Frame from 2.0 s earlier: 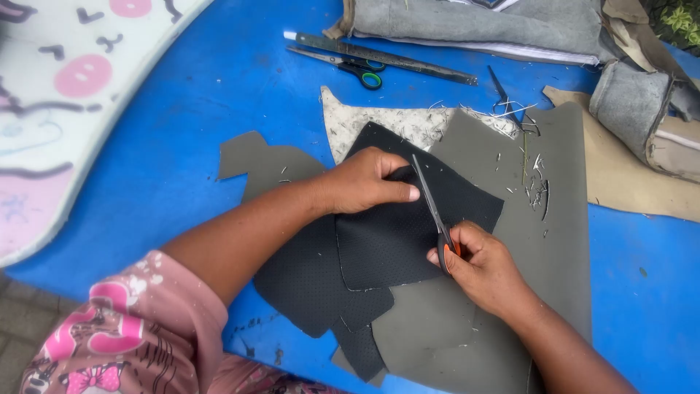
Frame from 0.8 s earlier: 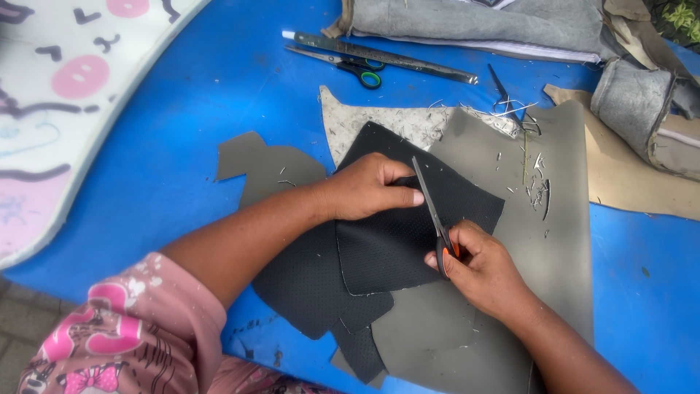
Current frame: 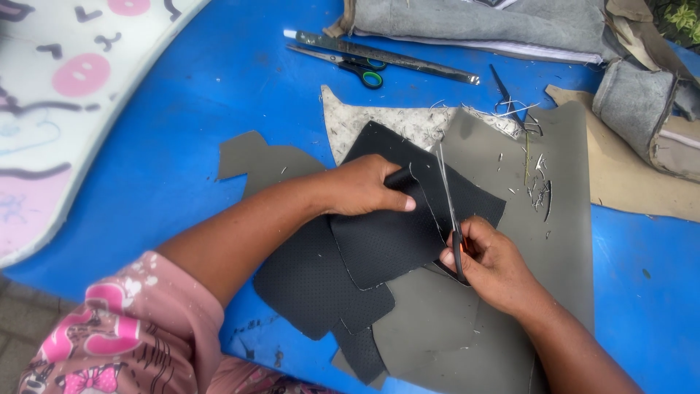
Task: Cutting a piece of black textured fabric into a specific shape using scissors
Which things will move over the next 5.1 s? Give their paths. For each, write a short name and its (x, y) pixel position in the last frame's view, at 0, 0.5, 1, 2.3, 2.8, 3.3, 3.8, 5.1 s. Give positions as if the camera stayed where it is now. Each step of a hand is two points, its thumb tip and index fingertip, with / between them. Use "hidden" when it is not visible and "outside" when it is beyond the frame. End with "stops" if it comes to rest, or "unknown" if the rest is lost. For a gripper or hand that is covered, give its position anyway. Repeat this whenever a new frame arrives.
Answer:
black textured fabric piece: (387, 232) (389, 214) (392, 215) (392, 219) (393, 219) (393, 218) (391, 212) (376, 234)
left hand: (408, 202)/(403, 199) (411, 177)/(407, 178) (409, 178)/(403, 179) (410, 185)/(407, 184) (411, 186)/(408, 184) (412, 180)/(410, 180) (407, 175)/(406, 172) (414, 191)/(419, 186)
right hand: (443, 251)/(449, 247) (444, 261)/(457, 252) (451, 254)/(461, 253) (448, 251)/(459, 259) (450, 251)/(459, 258) (456, 260)/(466, 259) (456, 249)/(463, 255) (446, 266)/(457, 256)

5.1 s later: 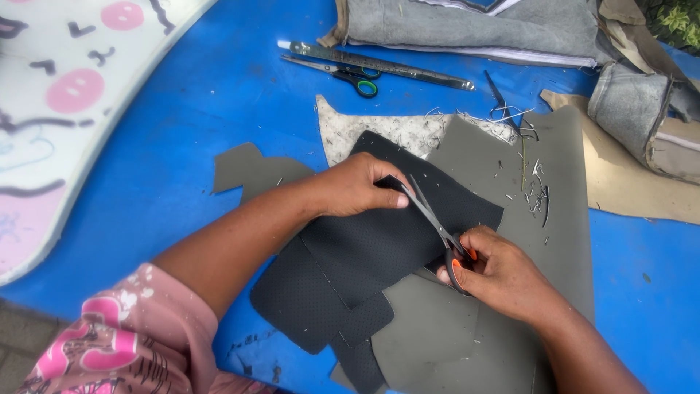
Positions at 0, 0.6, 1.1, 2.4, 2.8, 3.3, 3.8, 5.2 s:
orange and black handled scissors: (444, 235) (442, 236) (451, 228) (446, 235) (442, 236) (443, 234) (457, 221) (456, 228)
black textured fabric piece: (372, 243) (370, 242) (371, 240) (370, 258) (369, 260) (370, 258) (361, 263) (392, 224)
left hand: (409, 199)/(414, 194) (407, 195)/(412, 193) (405, 191)/(408, 189) (417, 215)/(418, 211) (413, 212)/(415, 212) (405, 209)/(405, 214) (389, 207)/(409, 185) (399, 174)/(402, 173)
right hand: (443, 274)/(455, 262) (440, 278)/(455, 269) (445, 260)/(459, 260) (444, 262)/(458, 261) (447, 262)/(458, 261) (445, 263)/(455, 260) (451, 247)/(462, 251) (450, 260)/(462, 261)

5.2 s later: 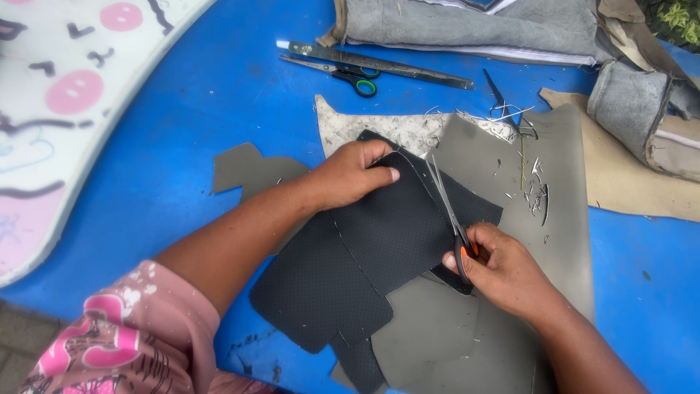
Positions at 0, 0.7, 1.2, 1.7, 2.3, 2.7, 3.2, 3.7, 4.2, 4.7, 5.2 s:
orange and black handled scissors: (456, 227) (451, 231) (451, 229) (447, 232) (456, 227) (457, 227) (462, 230) (451, 240) (449, 247) stops
black textured fabric piece: (392, 222) (392, 227) (397, 245) (396, 249) (395, 260) (385, 256) (412, 282) (345, 248) (347, 243) stops
left hand: (398, 173)/(401, 172) (402, 180)/(403, 179) (408, 192)/(408, 194) (407, 197)/(409, 199) (410, 207)/(412, 208) (403, 210)/(405, 208) (407, 246)/(413, 237) (384, 215)/(396, 202) (382, 207)/(393, 195) (381, 203)/(391, 189) (381, 202)/(388, 187)
right hand: (450, 259)/(462, 259) (449, 256)/(460, 264) (446, 256)/(455, 262) (442, 259)/(454, 261) (449, 254)/(458, 260) (451, 251)/(457, 257) (444, 252)/(459, 258) (449, 273)/(461, 270) (451, 283)/(466, 280) (450, 283)/(464, 281) (444, 277)/(460, 280)

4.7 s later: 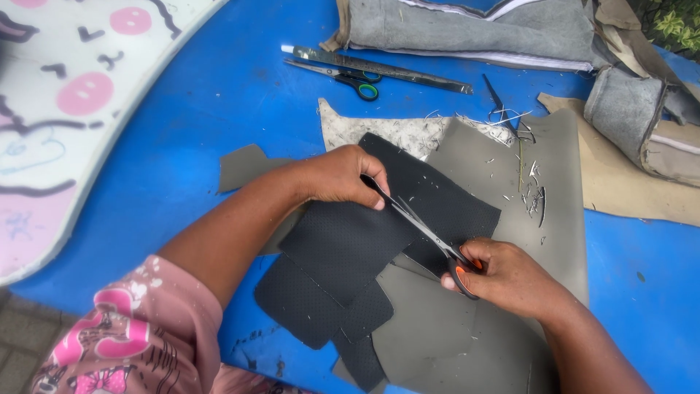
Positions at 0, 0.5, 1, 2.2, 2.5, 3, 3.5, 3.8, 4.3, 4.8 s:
orange and black handled scissors: (444, 247) (444, 245) (442, 242) (460, 230) (461, 233) (457, 231) (449, 237) (447, 236) (440, 236) (440, 237)
black textured fabric piece: (349, 239) (349, 239) (351, 238) (353, 251) (401, 227) (399, 243) (402, 255) stops
left hand: (382, 205)/(392, 191) (382, 204)/(388, 189) (383, 208)/(388, 191) (391, 219)/(398, 190) (401, 182)/(398, 184) (409, 209)/(418, 200) (420, 217)/(432, 205) (419, 215)/(429, 209) (420, 217)/(429, 209) (418, 209)/(426, 207)
right hand: (449, 283)/(463, 281) (443, 278)/(459, 280) (444, 273)/(459, 278) (449, 258)/(459, 255) (451, 273)/(462, 266) (449, 270)/(474, 264) (441, 275)/(468, 270) (438, 267)/(470, 270) (433, 270)/(464, 271) (432, 272)/(458, 270)

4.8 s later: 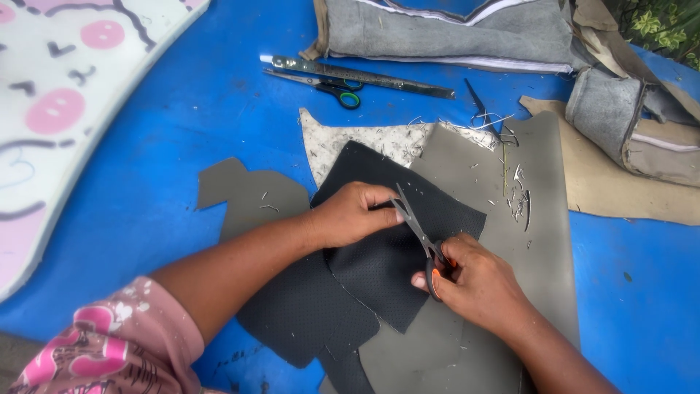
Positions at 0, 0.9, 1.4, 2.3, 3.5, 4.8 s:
orange and black handled scissors: (427, 243) (436, 241) (443, 238) (441, 230) (431, 244) (425, 243)
black textured fabric piece: (383, 266) (386, 273) (384, 249) (361, 252) (363, 251) (363, 259)
left hand: (403, 216)/(411, 214) (407, 224)/(418, 220) (399, 248)/(416, 219) (421, 262)/(425, 207) (395, 208)/(402, 203) (397, 219)/(405, 218)
right hand: (419, 279)/(446, 277) (424, 266)/(446, 275) (426, 277)/(448, 254) (442, 256)/(444, 262) (441, 268)/(448, 275) (434, 271)/(445, 271)

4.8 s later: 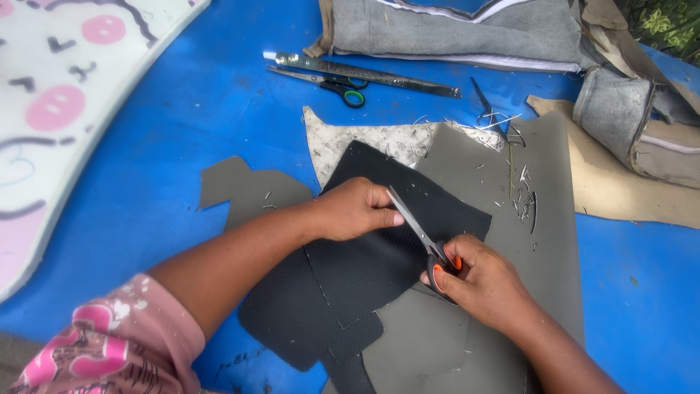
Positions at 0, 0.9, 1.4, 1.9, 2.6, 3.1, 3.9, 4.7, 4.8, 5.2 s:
orange and black handled scissors: (429, 244) (441, 237) (450, 233) (432, 243) (435, 242) (436, 243) (433, 245) (442, 238) stops
black textured fabric piece: (365, 260) (365, 259) (346, 271) (382, 249) (383, 246) (382, 250) (382, 269) (377, 276) (376, 291) (378, 304)
left hand: (400, 220)/(409, 219) (402, 210)/(402, 216) (383, 237)/(387, 229) (394, 201)/(396, 200) (394, 198)/(398, 195) (398, 201)/(401, 202) (406, 220)/(417, 213) (394, 252)/(410, 223) (387, 241)/(390, 233) (394, 271)/(378, 238)
right hand: (437, 273)/(448, 273) (447, 260)/(450, 268) (444, 256)/(452, 257) (432, 280)/(452, 278) (430, 277)/(457, 277) (444, 267)/(452, 275) (438, 268)/(444, 276) (444, 259)/(444, 267) (443, 261)/(443, 268) (433, 265)/(451, 269)

